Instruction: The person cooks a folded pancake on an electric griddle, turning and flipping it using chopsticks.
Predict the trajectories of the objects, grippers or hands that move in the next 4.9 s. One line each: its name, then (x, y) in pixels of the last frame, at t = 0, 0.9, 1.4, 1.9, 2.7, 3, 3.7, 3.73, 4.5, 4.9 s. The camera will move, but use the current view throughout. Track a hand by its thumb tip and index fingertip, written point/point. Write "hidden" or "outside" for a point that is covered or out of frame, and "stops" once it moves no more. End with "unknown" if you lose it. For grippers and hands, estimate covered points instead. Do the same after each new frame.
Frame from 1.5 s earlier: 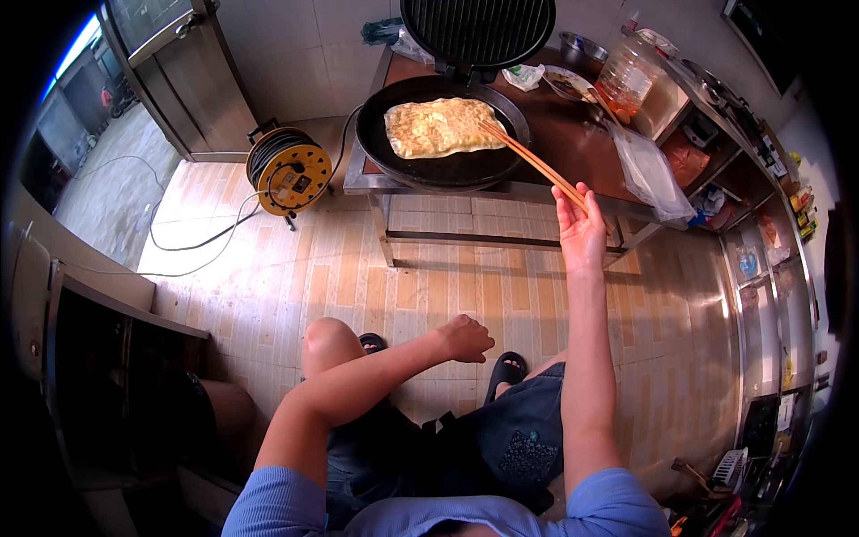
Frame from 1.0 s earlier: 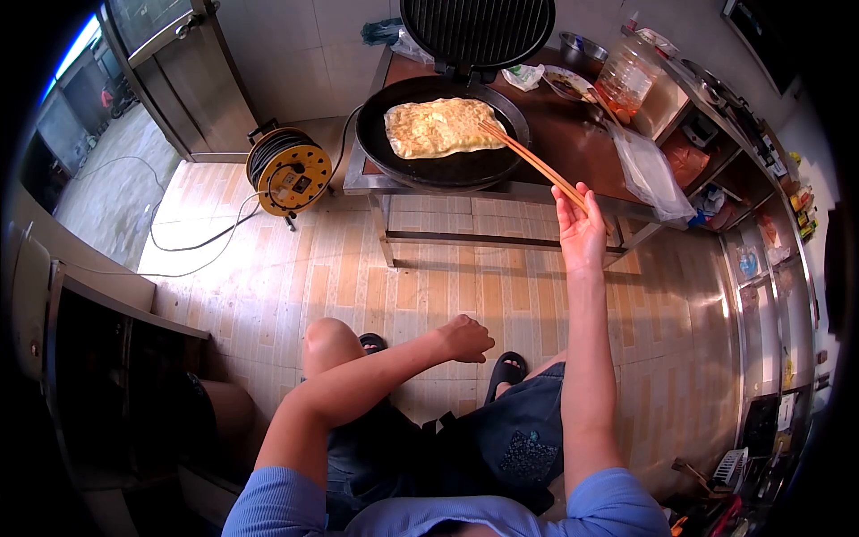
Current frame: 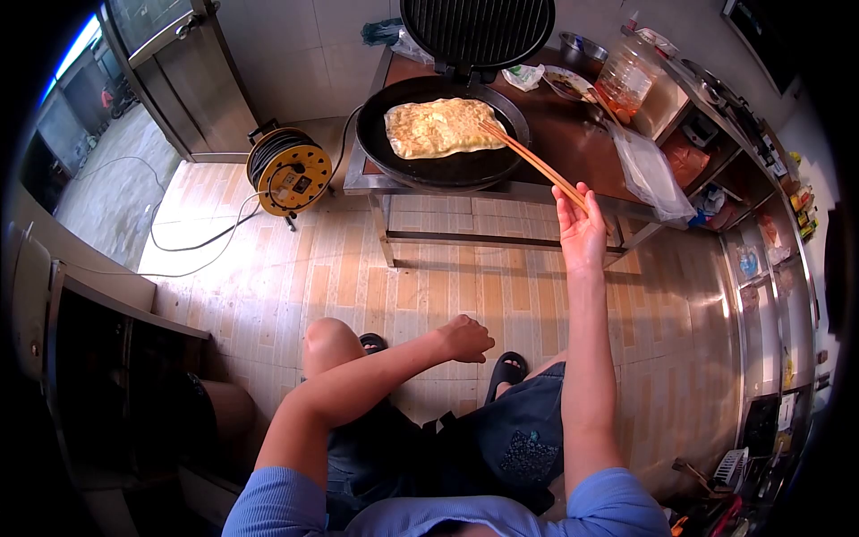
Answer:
pair of wooden chopsticks: (536, 162) (535, 162) (542, 162) (563, 157) (609, 169) (589, 167) (537, 167) (537, 167) (546, 191) (547, 188)
left hand: (480, 361)/(479, 346) (483, 365)/(513, 328) (498, 364)/(530, 318) (543, 351)/(544, 342) (520, 376)/(533, 386) (539, 366)/(542, 381) (526, 426)/(566, 376) (527, 425)/(567, 376) unknown
right hand: (591, 191)/(578, 185) (591, 192)/(578, 185) (594, 191)/(581, 184) (615, 194)/(601, 186) (654, 214)/(641, 203) (638, 208)/(624, 198) (596, 198)/(582, 190) (595, 197)/(581, 189) (579, 190)/(566, 189) (582, 190)/(568, 187)

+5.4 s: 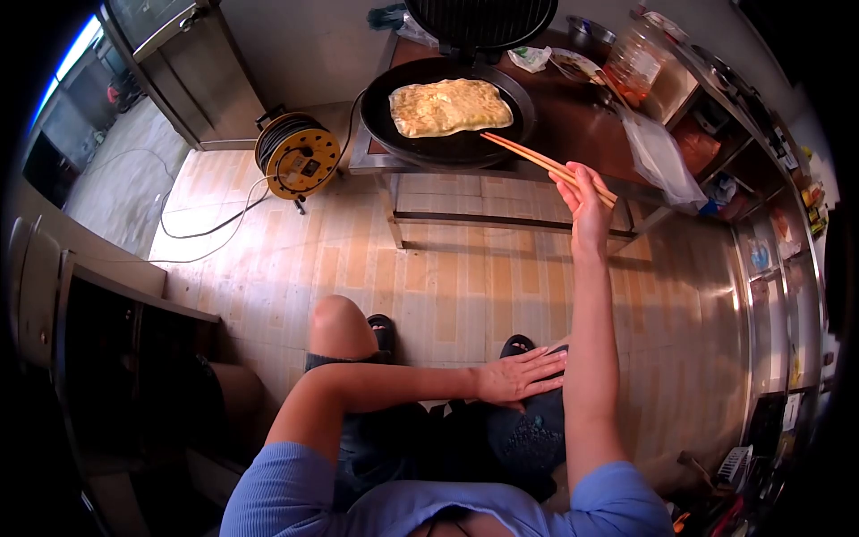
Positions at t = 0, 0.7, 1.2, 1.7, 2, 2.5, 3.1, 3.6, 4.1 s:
pair of wooden chopsticks: (549, 165) (551, 166) (550, 166) (549, 166) (549, 166) (548, 166) (548, 166) (547, 165) (473, 144)

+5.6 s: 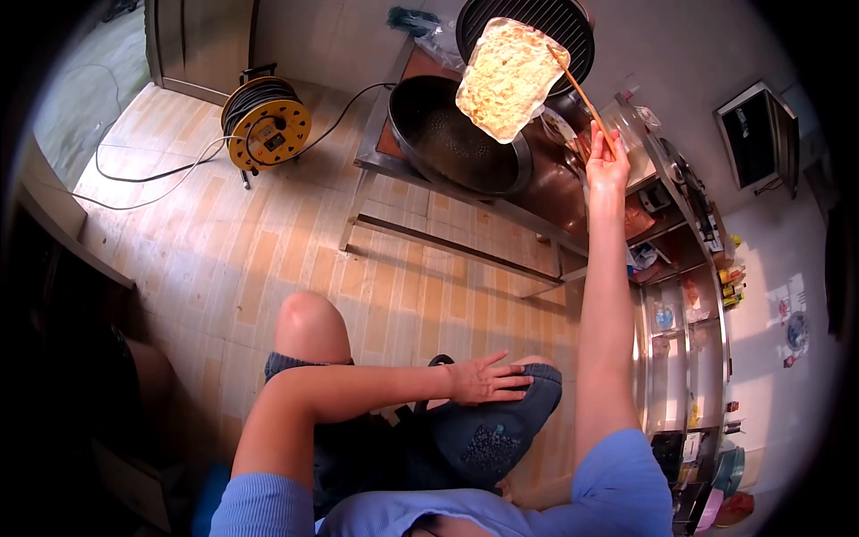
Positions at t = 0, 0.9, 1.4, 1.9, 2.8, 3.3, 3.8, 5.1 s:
pair of wooden chopsticks: (582, 97) (575, 132) (501, 182) (499, 192) (553, 194) (558, 192) (531, 198) (546, 204)
folded golden pancake: (510, 78) (503, 122) (461, 134) stops
right hand: (617, 138)/(609, 132) (609, 166)/(601, 161) (528, 180)/(515, 178) (513, 193)/(506, 191) (579, 197)/(571, 196) (584, 198)/(568, 193) (570, 236)/(559, 227) (581, 249)/(573, 239)

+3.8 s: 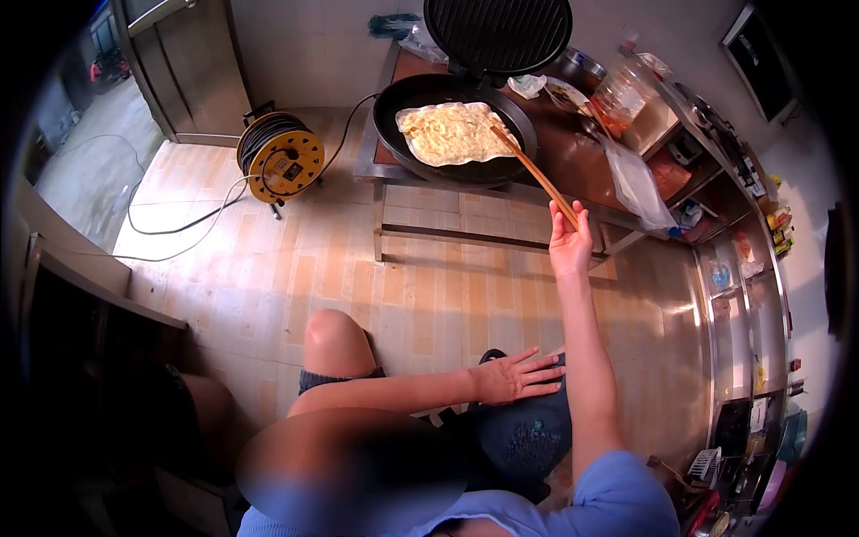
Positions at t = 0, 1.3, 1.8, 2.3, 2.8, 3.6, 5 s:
pair of wooden chopsticks: (537, 176) (551, 179) (553, 179) (554, 178) (559, 180) stops
right hand: (587, 208)/(574, 201) (598, 221)/(588, 212) (600, 222)/(590, 214) stops

